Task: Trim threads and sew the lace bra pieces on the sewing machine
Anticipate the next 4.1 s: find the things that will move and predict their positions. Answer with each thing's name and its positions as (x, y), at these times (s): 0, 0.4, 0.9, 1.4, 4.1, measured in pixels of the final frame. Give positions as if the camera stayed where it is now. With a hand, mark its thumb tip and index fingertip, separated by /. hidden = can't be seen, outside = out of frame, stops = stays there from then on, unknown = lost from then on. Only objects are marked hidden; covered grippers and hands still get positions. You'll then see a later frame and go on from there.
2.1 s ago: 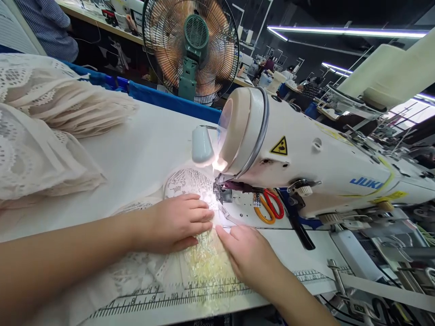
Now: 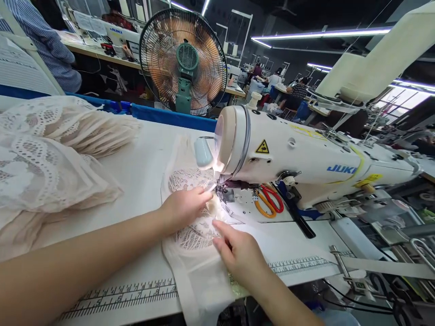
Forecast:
pale pink lace bra piece: (192, 226) (194, 219) (199, 216) (201, 213) (230, 196)
left hand: (201, 205)/(201, 205) (213, 197)/(206, 200) (213, 195)/(206, 201) (215, 192)/(207, 198) (219, 204)/(216, 203)
right hand: (218, 239)/(211, 225) (223, 231)/(217, 215) (223, 231)/(220, 212) (225, 224)/(222, 205) (227, 234)/(222, 219)

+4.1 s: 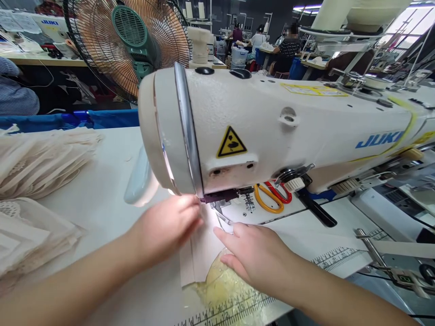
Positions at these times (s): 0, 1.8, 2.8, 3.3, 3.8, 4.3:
pale pink lace bra piece: (198, 243) (182, 177) stops
left hand: (205, 225)/(204, 220) (89, 196)/(111, 182) unknown

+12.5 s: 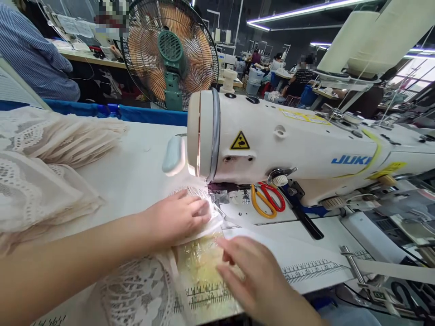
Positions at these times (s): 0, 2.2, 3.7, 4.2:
pale pink lace bra piece: hidden (162, 225) (178, 234) (182, 229)
right hand: (219, 271)/(206, 246) (209, 247)/(209, 220) (205, 253)/(201, 239) (206, 242)/(204, 223)

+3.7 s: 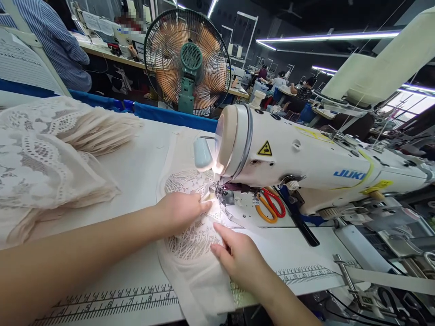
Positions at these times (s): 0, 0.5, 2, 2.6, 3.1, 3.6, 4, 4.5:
pale pink lace bra piece: (189, 226) (193, 223) (199, 214) (203, 202) (205, 198) (210, 211) (207, 203) (208, 195)
left hand: (189, 217)/(208, 206) (193, 207)/(209, 199) (200, 233)/(203, 190) (203, 206)/(204, 183) unknown
right hand: (215, 246)/(210, 233) (216, 236)/(213, 219) (228, 238)/(218, 226) (218, 227)/(217, 211) (215, 241)/(220, 214) (230, 262)/(226, 249) (233, 260)/(226, 248) (227, 241)/(222, 228)

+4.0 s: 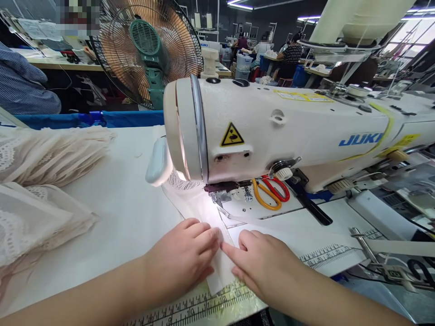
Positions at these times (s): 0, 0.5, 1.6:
pale pink lace bra piece: (197, 210) (196, 201) (191, 191)
left hand: (213, 265)/(217, 255) (210, 260)/(212, 245) (197, 203)/(198, 206)
right hand: (236, 268)/(227, 255) (226, 248)/(220, 232) (208, 239)/(213, 207)

